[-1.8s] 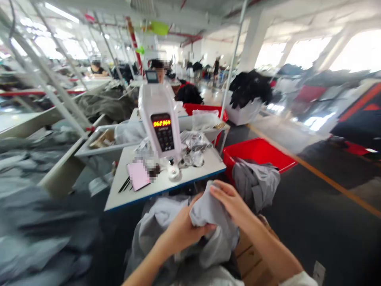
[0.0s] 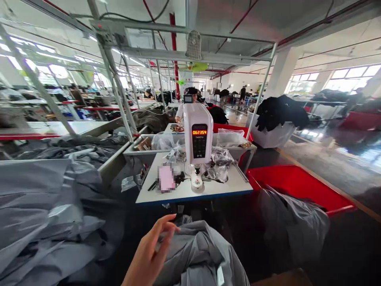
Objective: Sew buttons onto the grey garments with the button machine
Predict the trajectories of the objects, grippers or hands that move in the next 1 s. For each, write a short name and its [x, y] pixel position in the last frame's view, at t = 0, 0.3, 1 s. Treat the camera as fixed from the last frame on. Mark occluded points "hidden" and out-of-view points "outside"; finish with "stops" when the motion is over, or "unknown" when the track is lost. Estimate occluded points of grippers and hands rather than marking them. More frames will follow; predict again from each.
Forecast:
grey garment: [199, 256] [199, 256] [210, 255]

